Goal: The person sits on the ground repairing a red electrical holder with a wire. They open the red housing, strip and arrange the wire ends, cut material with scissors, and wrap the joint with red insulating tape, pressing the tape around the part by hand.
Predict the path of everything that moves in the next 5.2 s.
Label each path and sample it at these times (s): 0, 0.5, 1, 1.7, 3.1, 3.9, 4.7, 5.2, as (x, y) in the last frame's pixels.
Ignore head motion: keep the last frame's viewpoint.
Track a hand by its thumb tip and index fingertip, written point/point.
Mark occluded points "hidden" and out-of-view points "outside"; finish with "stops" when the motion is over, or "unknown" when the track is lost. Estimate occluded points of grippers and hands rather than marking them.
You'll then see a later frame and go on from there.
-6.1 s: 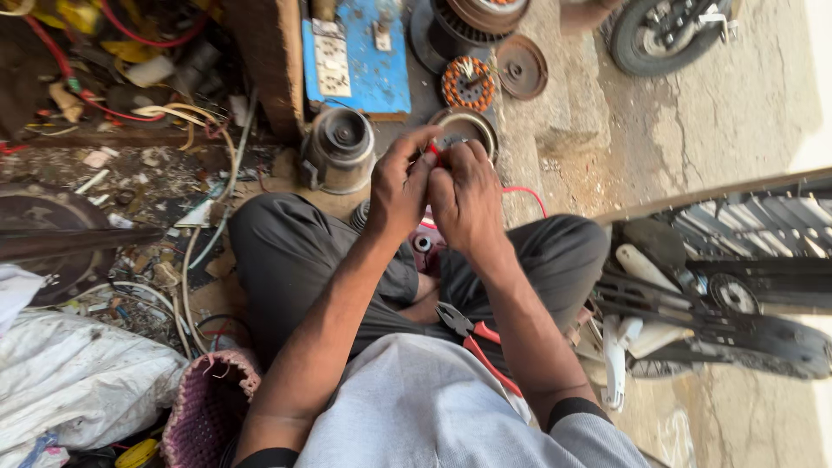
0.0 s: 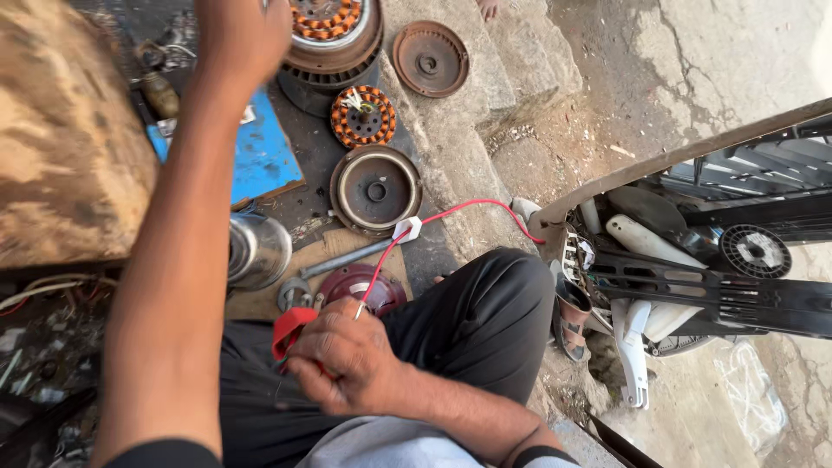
red plastic holder housing: (293, 333) (277, 346) (283, 379) (334, 362) (334, 387) (314, 373) (372, 333) (390, 364)
red wire with white connector: (407, 230) (366, 315) (375, 353) (447, 353) (438, 352) (461, 323) (449, 332) (477, 344)
right hand: (294, 362)/(296, 352) (294, 336)/(293, 336) (308, 370)/(301, 364) (346, 375)/(329, 360) (382, 378)/(381, 334) (318, 418)/(330, 391) (397, 394)/(410, 390) (405, 385)/(411, 366)

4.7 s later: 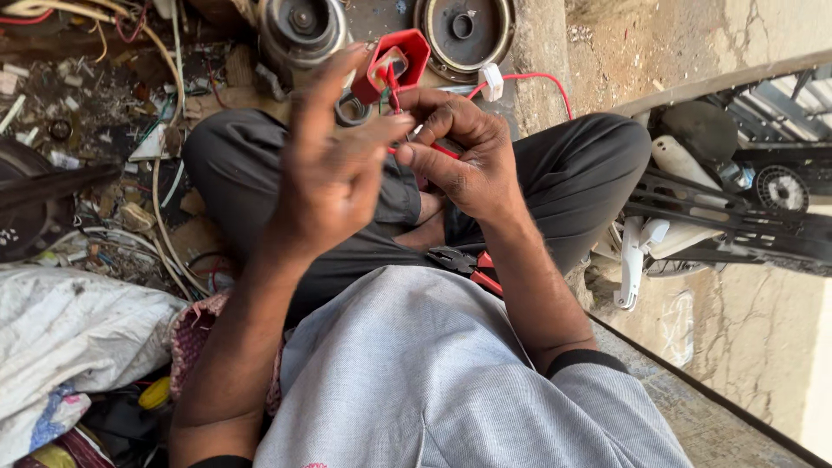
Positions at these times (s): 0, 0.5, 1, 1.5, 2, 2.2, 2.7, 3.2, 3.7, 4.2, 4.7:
red plastic holder housing: (391, 65) (408, 110) (417, 105) (404, 115) (420, 142) (425, 169) (431, 183) (431, 189) (429, 204) (440, 180) (437, 163)
red wire with white connector: (490, 82) (528, 92) (520, 99) (541, 100) (416, 167) (536, 103) (502, 107) (511, 110) (513, 109) (512, 107) (507, 103)
left hand: (385, 140)/(396, 126) (422, 159)/(421, 148) (391, 136)/(390, 132) (394, 136)/(391, 132) (397, 144)/(398, 138) (394, 137)/(398, 131) (432, 175)/(425, 167) (434, 177)/(430, 171) (436, 189)/(435, 175) (450, 189)/(444, 182) (453, 186)/(451, 174)
right hand: (407, 155)/(422, 156) (421, 138)/(434, 114) (434, 136)/(435, 130) (421, 138)/(416, 118) (436, 134)/(448, 125) (441, 143)/(458, 137) (464, 151)/(468, 160) (450, 188)/(459, 176) (451, 191)/(453, 167) (445, 172)/(451, 171) (453, 157)/(457, 156)

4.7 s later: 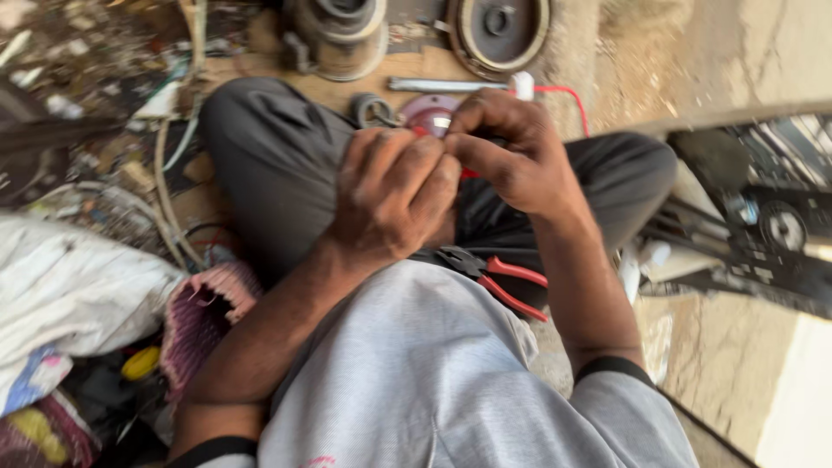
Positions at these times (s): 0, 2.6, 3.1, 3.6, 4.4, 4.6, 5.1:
red plastic holder housing: (435, 146) (424, 95) (377, 104) (381, 183) (423, 142) (447, 153) (447, 130)
black-handled scissors: hidden hidden hidden (355, 112) outside (451, 44) (494, 82)
red wire with white connector: (523, 86) (552, 93) (526, 123) (523, 101) (557, 85) (564, 93) (543, 89)
right hand: (454, 142)/(459, 141) (450, 89)/(441, 57) (401, 88)/(390, 62) (400, 97)/(395, 81) (475, 48)/(452, 15) (457, 43)/(447, 8) (451, 134)/(456, 104)

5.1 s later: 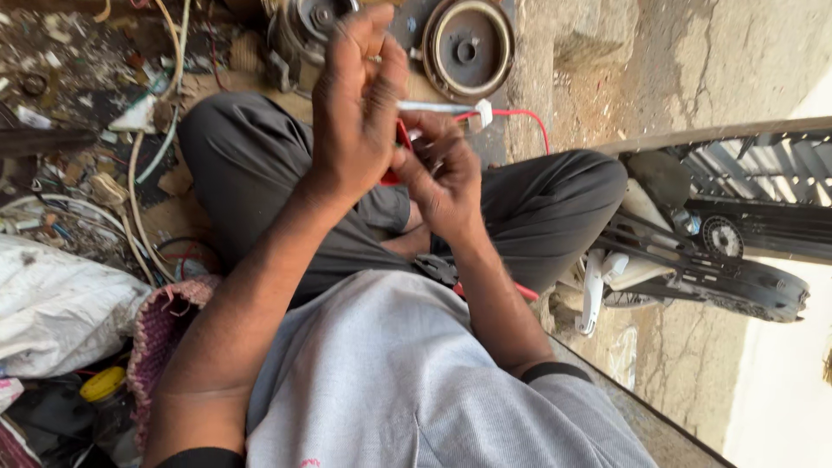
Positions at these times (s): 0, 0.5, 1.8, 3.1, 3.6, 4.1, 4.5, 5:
red plastic holder housing: (397, 151) (395, 144) (392, 149) (428, 147) (412, 138) (424, 149) (423, 142) (414, 154)
black-handled scissors: (436, 106) (472, 135) (432, 119) (491, 201) (472, 197) (451, 180) (488, 193) (456, 181)
red wire with white connector: (482, 113) (484, 112) (524, 105) (490, 117) (487, 112) (490, 110) (485, 110) (479, 112)
left hand: (382, 55)/(381, 15) (383, 153)/(374, 112) (403, 145)/(412, 149) (425, 137)/(419, 130) (425, 128)/(416, 122) (441, 140)/(431, 131) (435, 136)/(425, 128) (432, 146)/(423, 136)
right hand: (401, 154)/(404, 127) (411, 139)/(412, 116) (404, 134)/(415, 114) (480, 262)/(465, 164) (447, 267)/(465, 189) (425, 248)/(445, 177) (463, 210)/(482, 156) (436, 240)/(459, 172)

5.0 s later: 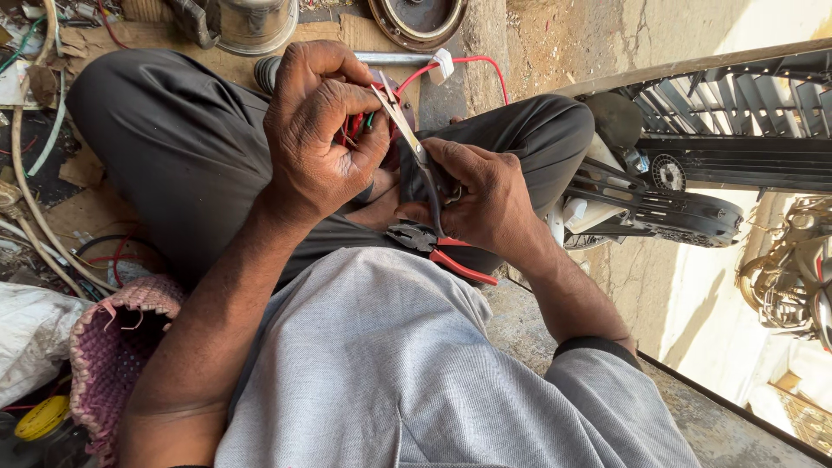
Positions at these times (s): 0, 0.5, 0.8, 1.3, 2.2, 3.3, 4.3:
red plastic holder housing: (367, 124) (352, 106) (365, 107) (365, 140) (375, 142) (373, 139) (325, 108)
black-handled scissors: (417, 149) (417, 162) (419, 154) (415, 148) (415, 145) (542, 112) (313, 201)
red wire with white connector: (439, 66) (434, 66) (436, 69) (432, 73) (431, 71) (432, 73) (413, 37)
left hand: (387, 111)/(376, 101) (375, 109)/(368, 104) (381, 112)/(375, 109) (390, 124)/(371, 117) (391, 132)/(379, 123) (390, 128)/(371, 123) (346, 98)/(320, 73)
right hand: (401, 219)/(419, 139) (407, 231)/(398, 178) (400, 223)/(420, 144) (408, 219)/(423, 135) (406, 215)/(427, 139) (489, 163)/(508, 119) (367, 124)/(373, 96)

